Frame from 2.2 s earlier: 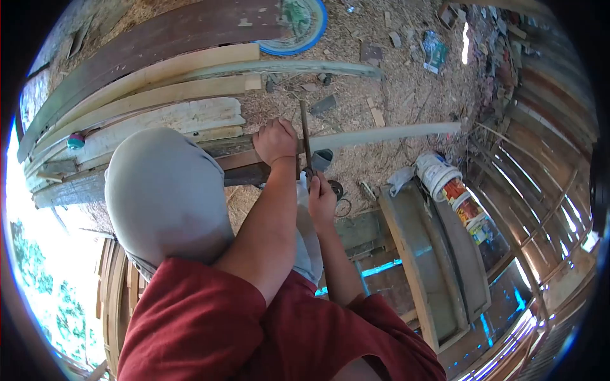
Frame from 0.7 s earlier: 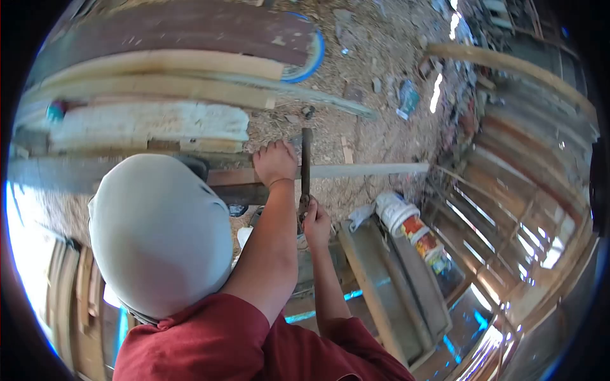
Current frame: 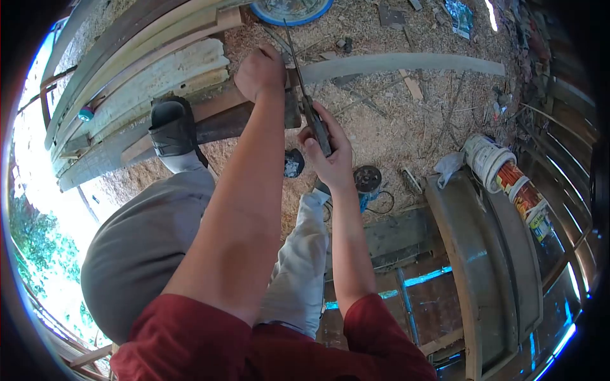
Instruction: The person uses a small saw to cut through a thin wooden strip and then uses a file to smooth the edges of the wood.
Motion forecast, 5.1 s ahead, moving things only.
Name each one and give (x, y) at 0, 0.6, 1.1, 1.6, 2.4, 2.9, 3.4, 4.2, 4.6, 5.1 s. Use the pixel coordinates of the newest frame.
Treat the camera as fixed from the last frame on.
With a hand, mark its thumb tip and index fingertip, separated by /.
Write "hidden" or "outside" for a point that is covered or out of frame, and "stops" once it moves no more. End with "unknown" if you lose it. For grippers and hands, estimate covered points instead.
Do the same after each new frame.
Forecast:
small hand saw: (304, 93) (302, 99) (303, 104) (308, 118) (308, 114) (309, 115) (306, 97) (305, 96) (309, 111) (303, 86)
long thin wooden strip: (311, 72) (307, 74) (304, 75) (305, 75) (301, 74) (299, 73) (297, 72) (302, 72) (306, 71) (307, 70)
right hand: (310, 139)/(315, 106) (308, 140)/(314, 108) (314, 146)/(319, 118) (316, 158)/(321, 133) (318, 158)/(324, 132) (317, 156)/(325, 130) (312, 139)/(316, 113) (312, 144)/(319, 115) (321, 156)/(326, 129) (312, 136)/(318, 109)

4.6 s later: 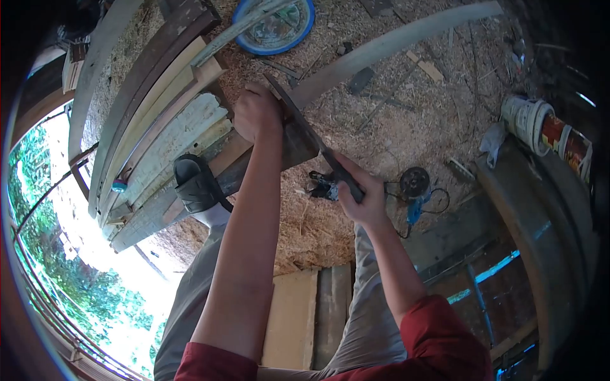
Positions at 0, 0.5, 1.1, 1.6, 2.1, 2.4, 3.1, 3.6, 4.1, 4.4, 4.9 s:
small hand saw: (315, 138) (298, 114) (313, 137) (297, 110) (318, 144) (375, 191) (370, 184) (359, 184) (358, 179) (352, 171) (338, 157)
long thin wooden strip: (302, 94) (304, 93) (303, 94) (302, 93) (293, 85) (284, 90) (286, 96) (282, 101) (291, 100) (295, 105) (297, 114)
left hand: (247, 85)/(257, 102) (252, 83)/(260, 102) (252, 81)/(262, 102) (250, 83)/(258, 102) (241, 80)/(249, 96) (241, 82)/(247, 95) (278, 112)/(269, 97) (272, 114)/(264, 110) (268, 105)/(262, 105) (285, 118)/(269, 104) (290, 131)/(279, 107)
right hand: (342, 183)/(339, 152) (325, 164)/(324, 132) (338, 182)/(336, 151) (320, 160)/(318, 127) (343, 194)/(341, 162) (396, 235)/(398, 207) (393, 229)/(392, 201) (384, 230)/(382, 201) (381, 221)/(380, 193) (372, 214)/(371, 186) (361, 201)/(358, 172)

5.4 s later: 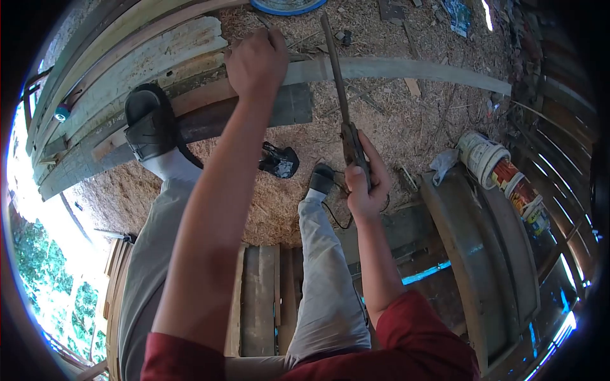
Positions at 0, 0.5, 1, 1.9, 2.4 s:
small hand saw: (344, 110) (327, 77) (316, 58) (309, 69) (352, 50)
long thin wooden strip: (310, 70) (312, 69) (302, 64) (313, 67) (327, 69)
right hand: (354, 163)/(359, 135) (355, 139)/(347, 109) (349, 118)/(336, 91) (323, 119)/(329, 94) (358, 106)/(362, 75)

